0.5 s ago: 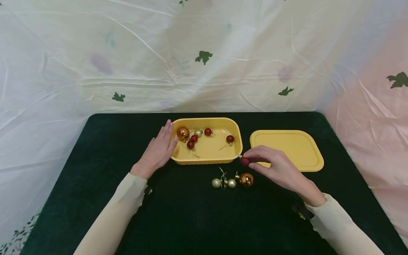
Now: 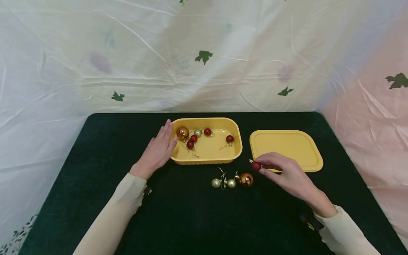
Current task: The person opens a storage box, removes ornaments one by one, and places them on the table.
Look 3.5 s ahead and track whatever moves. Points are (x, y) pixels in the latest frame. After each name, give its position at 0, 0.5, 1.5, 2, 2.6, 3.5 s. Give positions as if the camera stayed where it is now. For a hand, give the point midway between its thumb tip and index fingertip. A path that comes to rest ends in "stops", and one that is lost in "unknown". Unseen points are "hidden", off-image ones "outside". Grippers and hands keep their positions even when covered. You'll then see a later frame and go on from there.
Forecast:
small matte red ball ornament: (256, 166) (262, 171) (260, 178) stops
right hand: (258, 166) (263, 172) (262, 179) (261, 180) (261, 180) (263, 169)

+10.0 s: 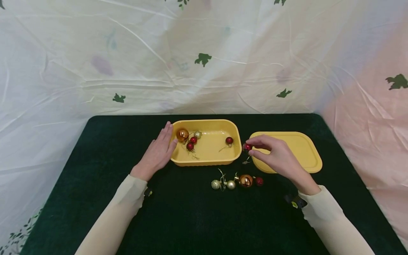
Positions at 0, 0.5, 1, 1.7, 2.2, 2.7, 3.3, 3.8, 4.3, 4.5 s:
small shiny red ball ornament: (247, 147) (257, 155) (266, 163) (271, 172) (275, 175) (277, 176) (273, 177) stops
right hand: (248, 148) (259, 156) (267, 164) (272, 172) (275, 176) (278, 176) (274, 178) stops

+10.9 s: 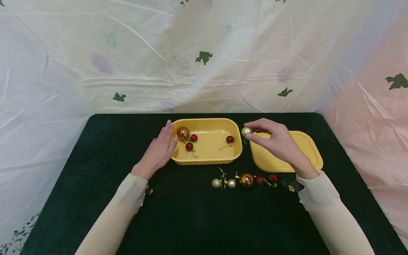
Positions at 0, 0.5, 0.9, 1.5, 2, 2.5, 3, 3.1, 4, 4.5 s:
small glittery gold ball ornament: hidden (264, 133) (278, 137) (293, 148) (298, 158) (297, 167) (289, 173) (286, 176) (282, 178) (282, 179)

